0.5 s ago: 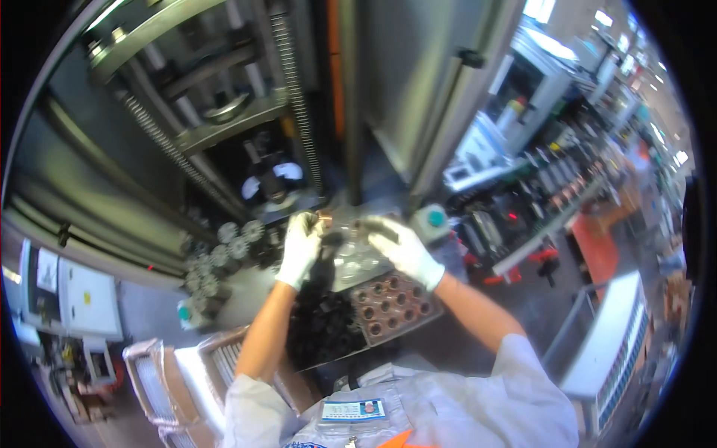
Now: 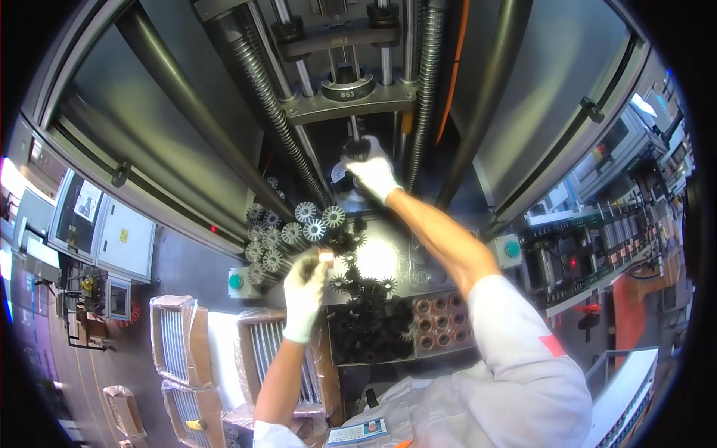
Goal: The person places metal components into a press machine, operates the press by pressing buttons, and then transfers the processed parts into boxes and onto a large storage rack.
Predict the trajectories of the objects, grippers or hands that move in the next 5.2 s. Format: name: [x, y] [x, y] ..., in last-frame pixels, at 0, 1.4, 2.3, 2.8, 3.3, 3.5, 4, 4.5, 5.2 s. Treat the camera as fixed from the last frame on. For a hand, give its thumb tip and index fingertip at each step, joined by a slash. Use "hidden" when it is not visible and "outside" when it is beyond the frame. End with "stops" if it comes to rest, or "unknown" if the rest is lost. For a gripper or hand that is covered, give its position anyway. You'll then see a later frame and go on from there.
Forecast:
assembled motor rotor: [357, 150] [576, 244] hidden hidden hidden hidden hidden hidden hidden
slotted steel rotor core: hidden hidden [256, 261] [283, 274] [299, 245] [311, 203] [358, 136] [360, 162] [360, 162]
black star-shaped end cap: hidden hidden [349, 259] [382, 231] [359, 149] [354, 151] hidden hidden hidden
black star-shaped end cap: hidden hidden hidden hidden hidden hidden hidden [334, 291] [354, 155]
left hand: [325, 263]/[323, 262] [336, 201]/[337, 185] [278, 280]/[272, 260] [285, 290]/[277, 279] [302, 261]/[285, 253] [316, 217]/[297, 209] [358, 142]/[352, 125] [306, 252]/[295, 246] [290, 345]/[279, 336]
right hand: [340, 166]/[353, 145] [568, 247]/[579, 233] [358, 269]/[353, 264] [394, 228]/[382, 214] [372, 143]/[362, 136] [370, 146]/[373, 126] [403, 266]/[398, 254] [340, 287]/[338, 287] [367, 158]/[361, 150]

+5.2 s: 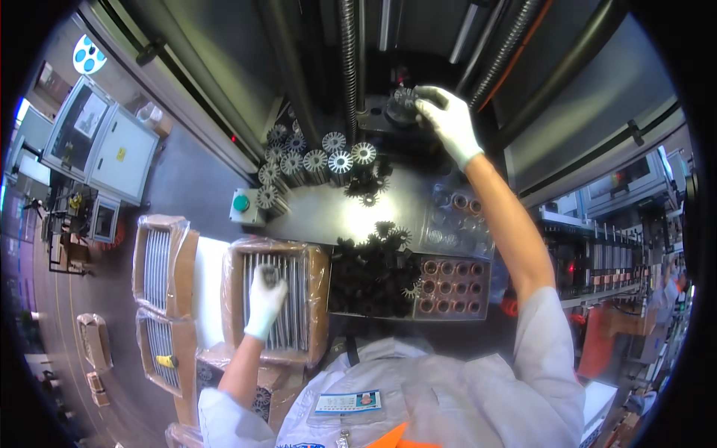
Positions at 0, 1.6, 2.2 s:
steel shaft: [270, 277] [402, 24] [402, 24]
left hand: [284, 282]/[274, 271] [439, 51]/[419, 41] [458, 216]/[456, 208]
right hand: [419, 102]/[414, 94] [526, 267]/[528, 253] [468, 270]/[466, 250]

